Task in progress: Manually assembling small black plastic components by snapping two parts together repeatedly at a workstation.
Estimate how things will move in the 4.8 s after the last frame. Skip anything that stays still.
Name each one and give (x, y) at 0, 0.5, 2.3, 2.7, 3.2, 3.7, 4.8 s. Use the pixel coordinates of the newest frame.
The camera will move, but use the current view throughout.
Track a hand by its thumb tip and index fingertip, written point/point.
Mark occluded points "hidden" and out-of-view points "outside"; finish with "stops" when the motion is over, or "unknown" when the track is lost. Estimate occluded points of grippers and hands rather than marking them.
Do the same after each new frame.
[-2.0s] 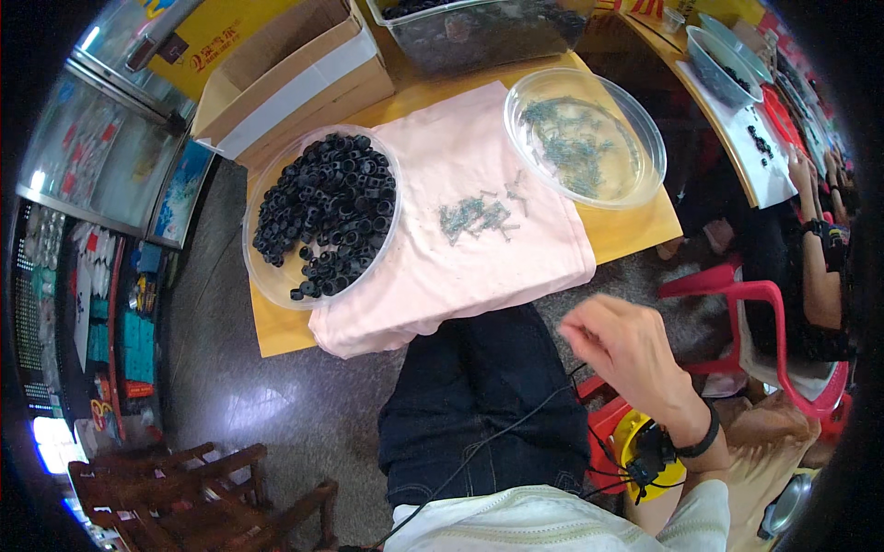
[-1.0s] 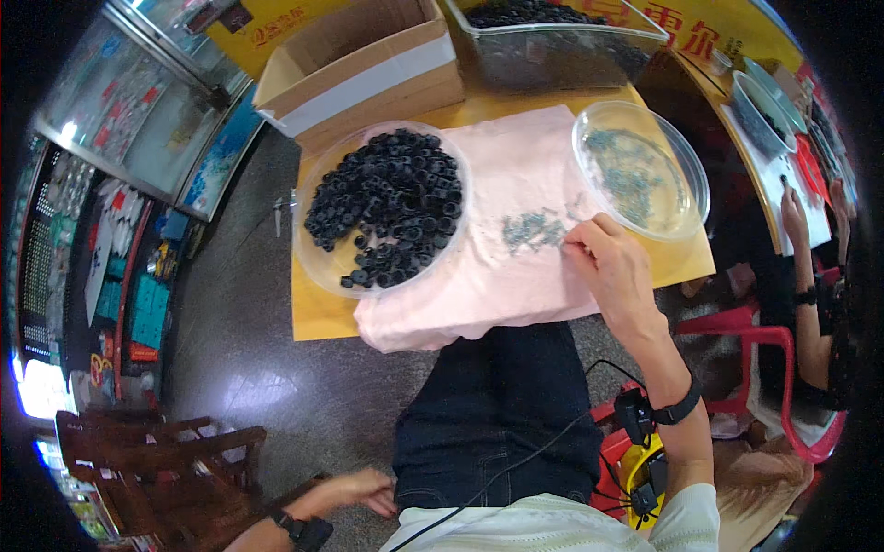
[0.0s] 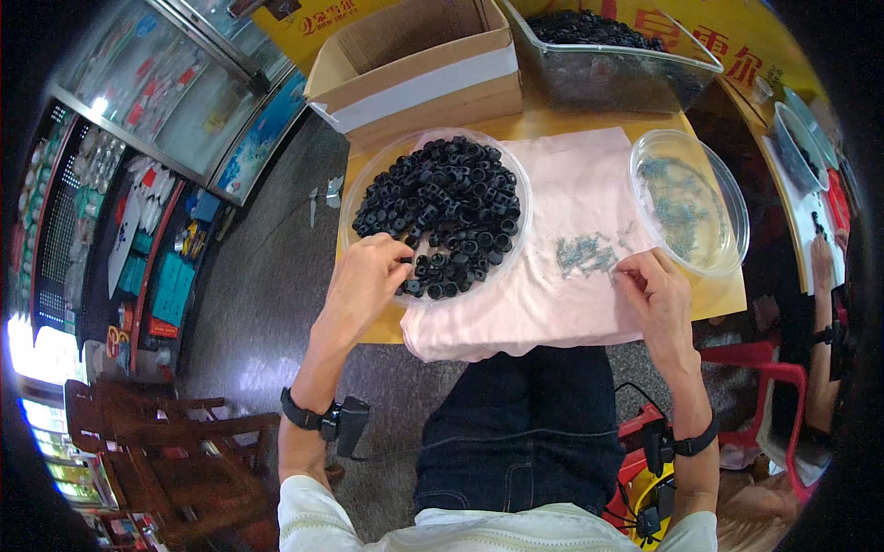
small black plastic cap: hidden (574, 349) (636, 310) (610, 327) (603, 337) (601, 333) (629, 299)
left hand: (403, 266)/(408, 250) (557, 356)/(559, 332) (607, 322)/(610, 310) (593, 339)/(599, 327) (586, 346)/(597, 337) (583, 346)/(585, 329) (444, 242)/(442, 231)
right hand: (627, 280)/(631, 270) (589, 364)/(593, 336) (649, 318)/(635, 304) (625, 331)/(608, 322) (613, 345)/(602, 330) (609, 338)/(601, 324) (636, 306)/(632, 297)

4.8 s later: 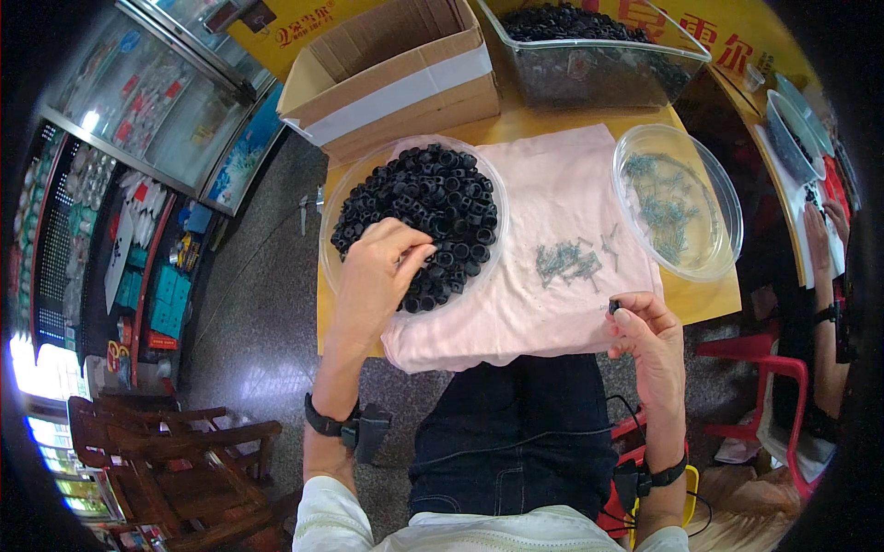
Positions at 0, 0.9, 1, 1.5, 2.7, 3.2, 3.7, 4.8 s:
small black plastic cap: (613, 305) (607, 305) (607, 303) (611, 302) (613, 345) (607, 346) stops
black plastic cylindrical housing: hidden hidden hidden (428, 265) (584, 347) (574, 341) (573, 344) (577, 351)
left hand: (419, 253)/(417, 242) (428, 255)/(433, 241) (426, 257)/(430, 242) (450, 261)/(441, 245) (576, 365)/(576, 335) (568, 357)/(569, 331) stops
right hand: (620, 313)/(617, 302) (615, 315)/(612, 304) (614, 314)/(611, 302) (617, 311)/(613, 300) (622, 356)/(615, 333) (614, 359)/(610, 338) (610, 360)/(606, 339) (619, 346)/(601, 332)

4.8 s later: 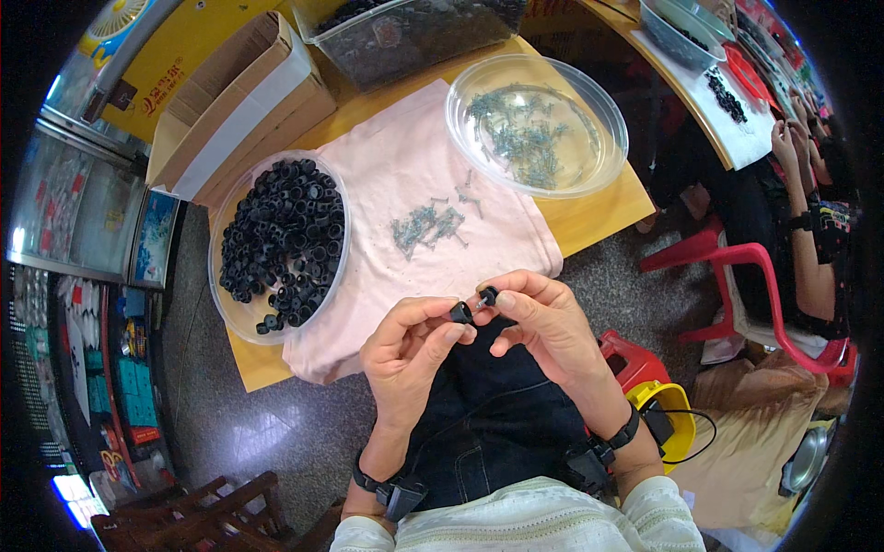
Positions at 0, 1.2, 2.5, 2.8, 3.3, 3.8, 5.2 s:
small black plastic cap: (489, 295) (460, 320) (459, 317) (467, 312) (469, 306) hidden hidden
black plastic cylindrical housing: (461, 313) (442, 325) (451, 323) (460, 319) (465, 313) (472, 319) (432, 317)
left hand: (454, 326)/(446, 301) (436, 336)/(427, 313) (449, 337)/(442, 314) (458, 335)/(449, 308) (462, 330)/(453, 313) (469, 334)/(460, 323) (424, 333)/(416, 318)
right hand: (507, 295)/(484, 285) (473, 335)/(472, 311) (480, 333)/(478, 309) (483, 331)/(483, 303) (484, 330)/(483, 297) (482, 335)/(484, 309) (445, 328)/(431, 307)

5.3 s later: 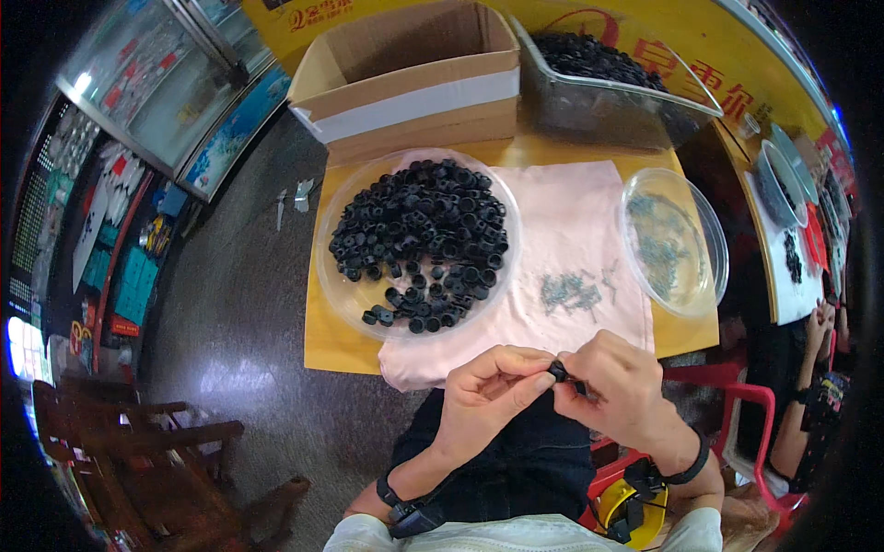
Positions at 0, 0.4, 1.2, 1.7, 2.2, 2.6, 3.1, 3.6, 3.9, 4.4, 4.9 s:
small black plastic cap: hidden hidden (522, 369) (597, 358) (602, 348) (602, 349) (579, 359) (571, 368) (569, 371) (573, 374) (594, 337)
small metal spring: hidden hidden hidden hidden hidden (552, 333) (554, 363) (561, 366) (566, 374) (575, 355) (583, 339)
left hand: (539, 380)/(540, 368) (427, 279)/(426, 269) (510, 373)/(511, 357) (576, 351)/(578, 339) (577, 322)/(585, 314) (545, 334)/(549, 330) (543, 362)/(544, 344) (551, 372)/(551, 356) (550, 382)/(564, 377) (554, 380)/(556, 369) (435, 310)/(436, 294)
right hand: (565, 377)/(571, 359) (652, 58)/(658, 54) (541, 397)/(548, 368) (598, 375)/(609, 360) (606, 363)/(613, 347) (603, 365)/(608, 351) (596, 363)/(574, 352) (589, 367)/(569, 366) (586, 372)/(567, 370) (583, 380)/(574, 364) (595, 349)/(595, 335)

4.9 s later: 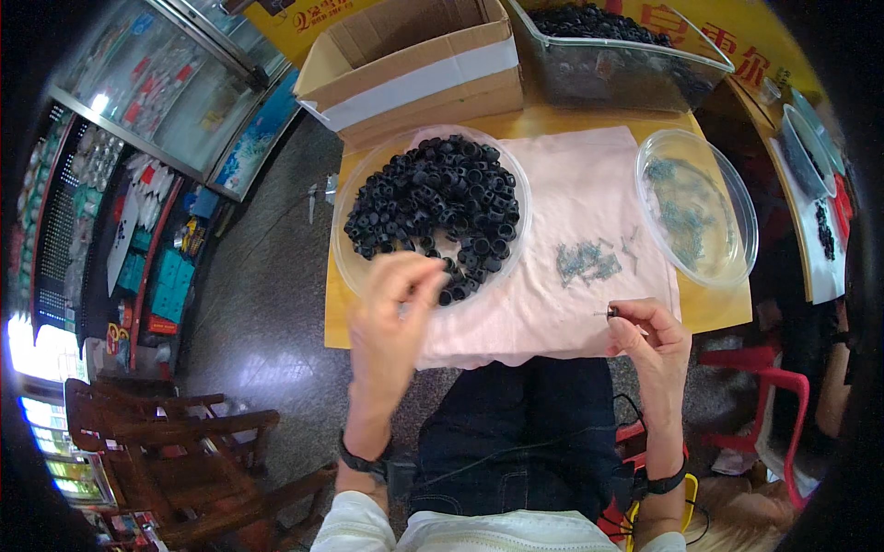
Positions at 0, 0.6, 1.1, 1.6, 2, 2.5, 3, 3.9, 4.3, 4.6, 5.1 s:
small black plastic cap: (613, 312) (608, 314) (603, 314) (603, 302) (613, 300) (605, 339) (590, 346) (584, 345) (580, 343) (579, 349) (592, 349)
small metal spring: (601, 313) (599, 316) hidden hidden hidden (592, 343) (578, 352) hidden hidden hidden hidden
black plastic cylindrical housing: hidden hidden hidden (465, 241) (511, 330) (562, 343) (561, 351) (561, 345) (569, 341) (570, 347) (582, 353)
left hand: (440, 284)/(440, 267) (438, 253)/(435, 241) (442, 256)/(437, 239) (466, 256)/(463, 237) (500, 343)/(512, 309) (555, 362)/(558, 331) (552, 368)/(554, 340) (553, 356)/(551, 327) (557, 358)/(559, 330) (558, 362)/(562, 336) (570, 367)/(572, 352)
right hand: (614, 325)/(614, 309) (612, 326)/(613, 309) (606, 325)/(608, 312) (606, 317)/(605, 302) (618, 312)/(614, 297) (616, 348)/(605, 326) (609, 351)/(589, 336) (585, 363)/(596, 337) (587, 364)/(597, 333) (588, 370)/(597, 336) (601, 366)/(609, 343)

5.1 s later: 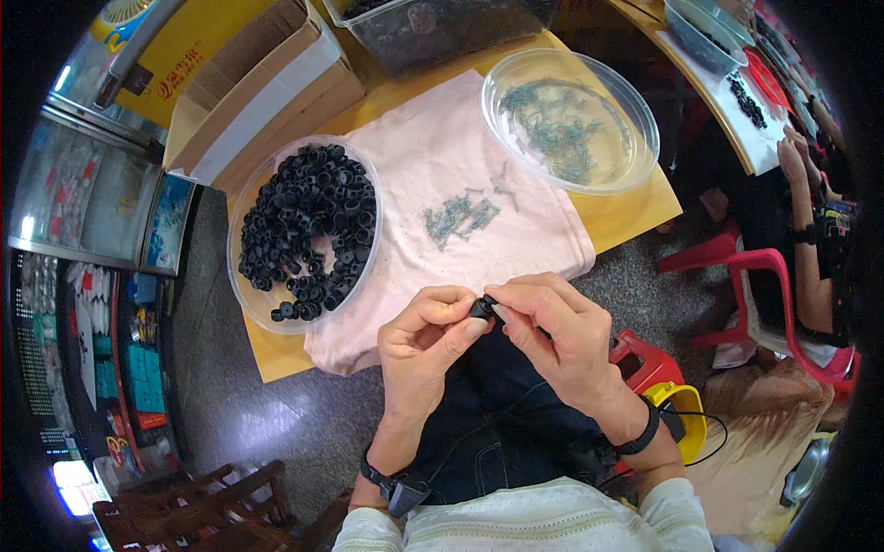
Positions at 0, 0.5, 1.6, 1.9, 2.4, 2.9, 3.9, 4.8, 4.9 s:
black plastic cylindrical housing: hidden hidden (476, 290) outside hidden hidden hidden hidden hidden
small black plastic cap: hidden hidden hidden hidden hidden hidden (361, 275) (479, 294) (483, 289)
left hand: (478, 327)/(472, 311) (482, 317)/(473, 306) (467, 315)/(454, 286) (323, 260)/(316, 246) (328, 274)/(328, 257) (333, 257)/(330, 236) (359, 293)/(354, 275) (472, 306)/(468, 287) (478, 299)/(474, 282)
right hand: (506, 316)/(500, 291) (504, 314)/(502, 283) (477, 295)/(468, 263) (453, 3)/outside (481, 43)/(483, 20) (532, 206)/(522, 181) (485, 290)/(472, 262) (497, 306)/(493, 273) (499, 305)/(496, 272)

